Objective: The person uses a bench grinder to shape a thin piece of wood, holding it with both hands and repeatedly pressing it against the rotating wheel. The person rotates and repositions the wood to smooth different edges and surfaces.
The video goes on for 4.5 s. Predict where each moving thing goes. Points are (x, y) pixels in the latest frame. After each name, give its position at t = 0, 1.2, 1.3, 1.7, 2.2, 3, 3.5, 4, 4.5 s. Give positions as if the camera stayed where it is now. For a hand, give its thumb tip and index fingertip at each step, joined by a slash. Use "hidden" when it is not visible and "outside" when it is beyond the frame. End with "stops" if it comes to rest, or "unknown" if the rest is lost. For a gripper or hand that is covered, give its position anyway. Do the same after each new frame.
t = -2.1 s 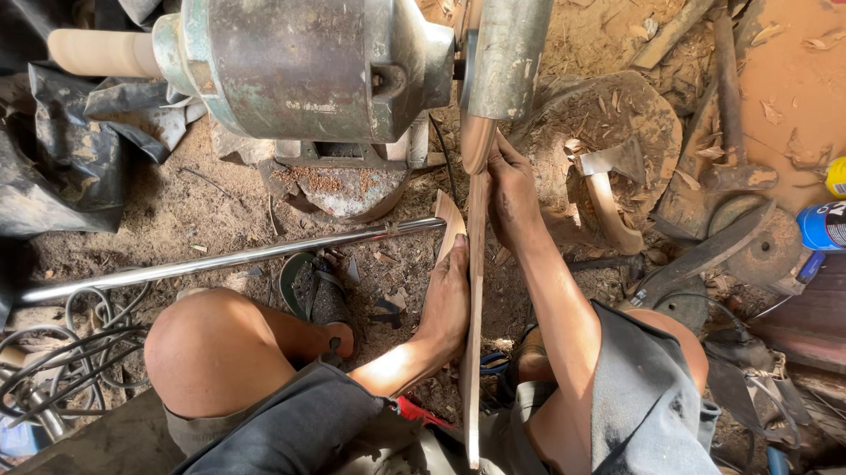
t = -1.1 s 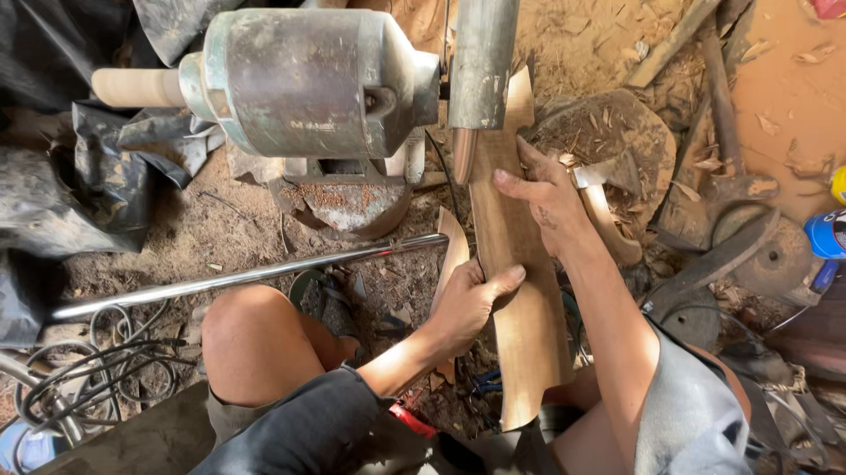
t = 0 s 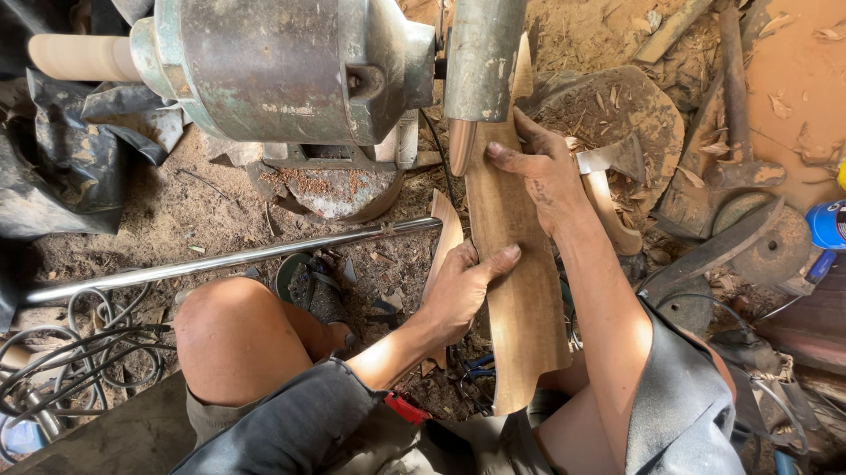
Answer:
thin blade-shaped wooden board: (513, 227) (502, 162) (502, 158) (500, 196) (524, 245) (480, 182) (487, 190) (489, 193) (472, 194)
left hand: (513, 252)/(517, 255) (507, 204)/(504, 194) (502, 199)/(489, 195) (507, 242)/(502, 233) (507, 248)/(527, 247) (461, 228)/(476, 234) (420, 193)/(476, 192) (412, 183)/(459, 198) (424, 197)/(474, 199)
right hand: (490, 150)/(497, 113) (500, 116)/(519, 68) (499, 113)/(515, 64) (499, 142)/(533, 104) (592, 154)/(537, 146) (486, 133)/(482, 128) (497, 83)/(479, 71) (501, 76)/(479, 74) (484, 83)/(462, 91)

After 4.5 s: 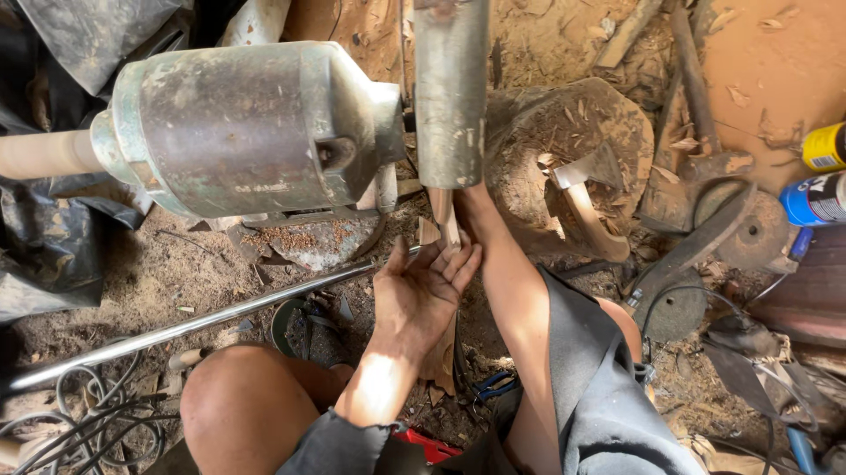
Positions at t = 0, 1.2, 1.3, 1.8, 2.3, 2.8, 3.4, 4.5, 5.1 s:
thin blade-shaped wooden board: (448, 224) (427, 27) (423, 17) (423, 39) (448, 224) (475, 241) (501, 283) (445, 281) (446, 321)
left hand: (398, 238)/(449, 236) (396, 228)/(450, 218) (397, 224)/(446, 211) (393, 215)/(444, 198) (434, 255)/(446, 253) (472, 369)/(460, 360) (520, 386)/(451, 268) (456, 365)/(422, 279) (460, 402)/(425, 311)
right hand: (448, 108)/(427, 116) (485, 111)/(467, 98) (482, 105)/(465, 93) (479, 98)/(457, 89) (450, 137)/(435, 132) (522, 185)/(481, 180) (546, 254)/(498, 235) (448, 182)/(423, 186) (453, 222)/(444, 185)

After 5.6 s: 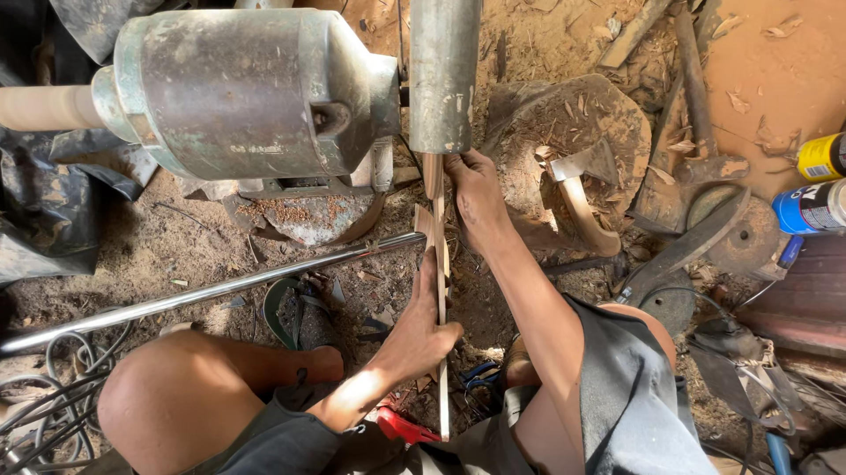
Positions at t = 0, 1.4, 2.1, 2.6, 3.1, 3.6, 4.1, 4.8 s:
thin blade-shaped wooden board: (442, 261) (446, 264) (442, 293) (446, 317) (446, 257) (441, 280) (445, 338) (484, 312)
left hand: (455, 333)/(420, 248) (473, 292)/(430, 230) (466, 340)/(428, 267) (447, 326)/(435, 277) (463, 266)/(431, 225) (458, 312)/(429, 255) (472, 403)/(432, 310) (467, 338)/(450, 304)
right hand: (446, 149)/(427, 158) (453, 162)/(439, 143) (446, 199)/(446, 158) (450, 205)/(447, 166) (448, 146)/(432, 159) (447, 172)/(442, 144) (460, 246)/(459, 198) (542, 239)/(524, 203)

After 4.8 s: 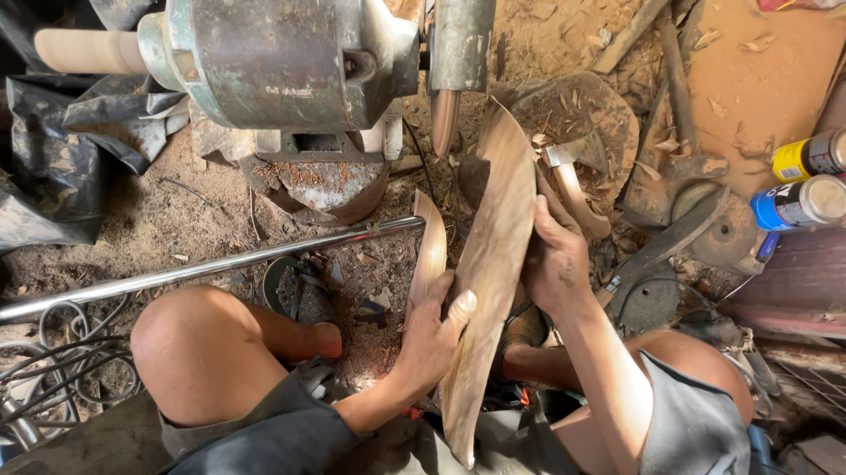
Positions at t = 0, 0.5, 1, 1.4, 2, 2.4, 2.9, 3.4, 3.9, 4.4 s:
thin blade-shaped wooden board: (489, 270) (460, 230) (462, 204) (452, 248) (462, 206) (454, 178) (450, 180) (474, 249) (536, 224) (483, 264)
left hand: (473, 294)/(455, 268) (436, 206)/(463, 219) (436, 179)/(458, 183) (434, 226)/(456, 233) (439, 197)/(465, 206) (434, 173)/(456, 177) (435, 188)/(455, 195) (439, 256)/(446, 261) (440, 255)/(415, 231) (468, 251)/(467, 234)
right hand: (544, 199)/(527, 170) (469, 142)/(454, 128) (466, 115)/(451, 141) (458, 151)/(450, 133) (462, 120)/(447, 129) (448, 75)/(441, 70) (454, 112)/(445, 117) (542, 161)/(515, 155) (545, 221)/(550, 203) (531, 248)/(524, 237)

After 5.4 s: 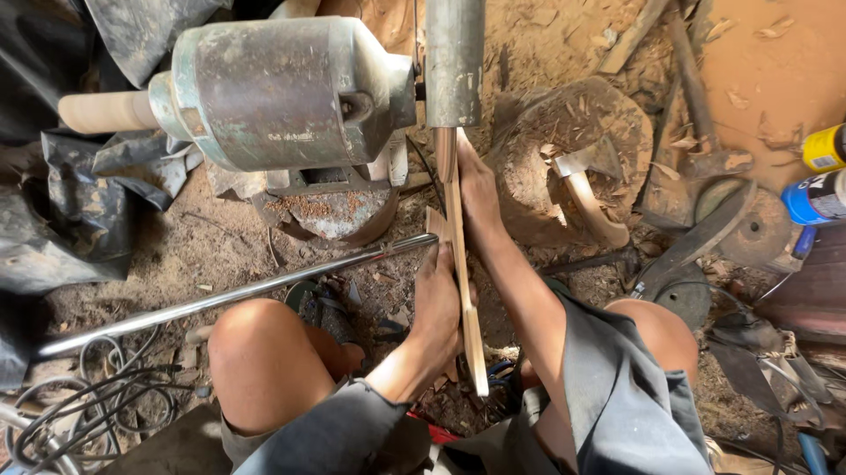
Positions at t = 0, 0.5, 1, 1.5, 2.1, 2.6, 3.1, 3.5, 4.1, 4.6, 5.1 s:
thin blade-shaped wooden board: (457, 237) (455, 211) (459, 265) (465, 282) (465, 206) (473, 213) (470, 209) (462, 186) (458, 180) stops
left hand: (445, 250)/(456, 242) (444, 206)/(461, 204) (449, 273)/(462, 270) (453, 291)/(467, 283) (452, 242)/(465, 241) (413, 217)/(464, 212) (399, 193)/(460, 193) (408, 190)/(463, 191) (399, 187)/(456, 173) (398, 185)/(454, 172) (404, 188)/(457, 180)
right hand: (470, 153)/(455, 149) (454, 128)/(442, 123) (465, 171)/(443, 174) (474, 194)/(458, 184) (474, 111)/(455, 102) (467, 89)/(455, 81) (465, 91)/(455, 82) (452, 81)/(441, 72) stops

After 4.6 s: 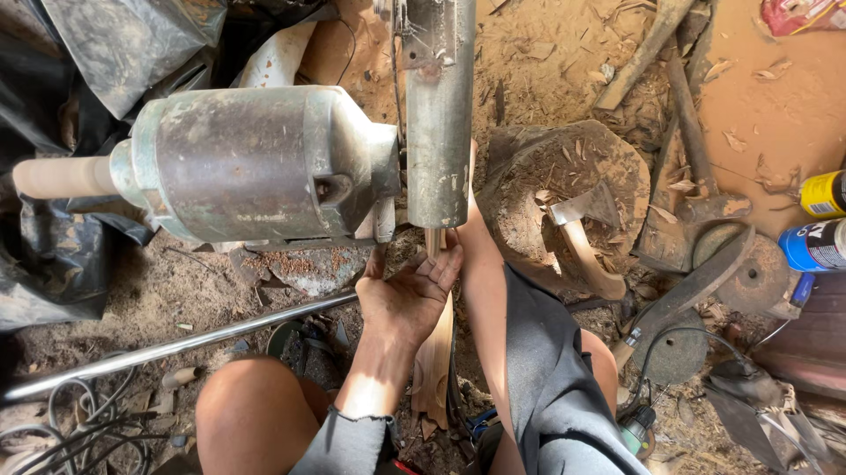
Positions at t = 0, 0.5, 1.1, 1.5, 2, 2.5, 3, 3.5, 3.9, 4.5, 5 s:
thin blade-shaped wooden board: (442, 240) (440, 241) (430, 236) (435, 261) (440, 240) (446, 239) (444, 239) (439, 248) (490, 319) (491, 305) (449, 295)
left hand: (377, 249)/(437, 236) (383, 254)/(441, 245) (421, 321)/(432, 317) (425, 361)/(442, 355) (394, 283)/(440, 281) (387, 252)/(427, 252) (397, 266)/(442, 260) (431, 341)/(446, 333) (472, 445)/(465, 438) (507, 372)/(457, 306) (470, 332)/(432, 282)
right hand: (436, 144)/(425, 129) (435, 145)/(424, 130) (429, 190)/(416, 187) (446, 208)/(434, 200) (436, 168)/(436, 165) (433, 127)/(428, 120) (430, 144)/(426, 137) (443, 210)/(424, 222) (550, 236)/(493, 225) (540, 222)/(507, 209) (450, 185)/(433, 196)

